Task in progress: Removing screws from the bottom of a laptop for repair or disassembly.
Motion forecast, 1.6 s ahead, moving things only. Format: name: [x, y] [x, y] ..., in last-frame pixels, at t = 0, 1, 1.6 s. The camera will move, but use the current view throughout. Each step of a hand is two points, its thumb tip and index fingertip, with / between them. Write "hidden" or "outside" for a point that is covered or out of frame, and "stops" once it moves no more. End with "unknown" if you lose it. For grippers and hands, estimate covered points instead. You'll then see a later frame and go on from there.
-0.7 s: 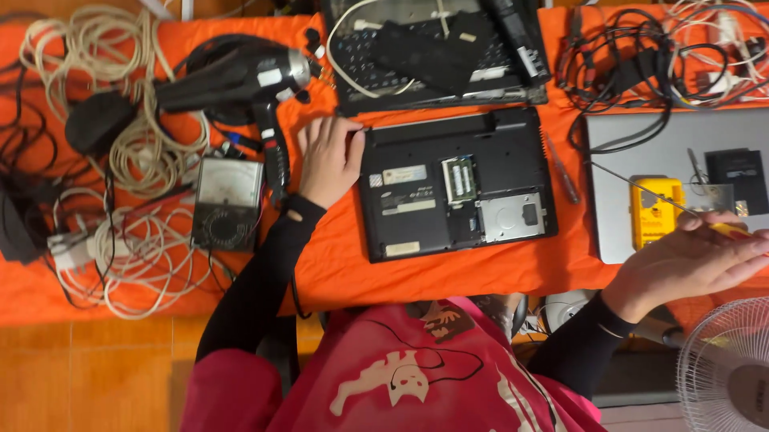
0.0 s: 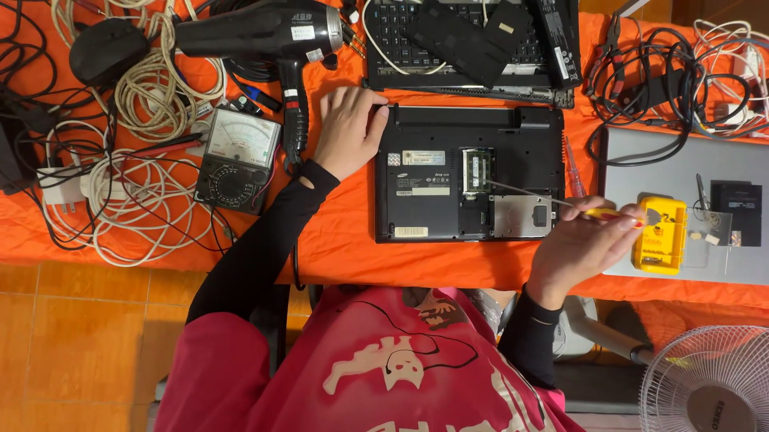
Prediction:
long screwdriver with yellow and red handle: [570, 204] [525, 206] [526, 209]
right hand: [634, 222]/[618, 212] [586, 216]/[571, 205] [590, 223]/[575, 212]

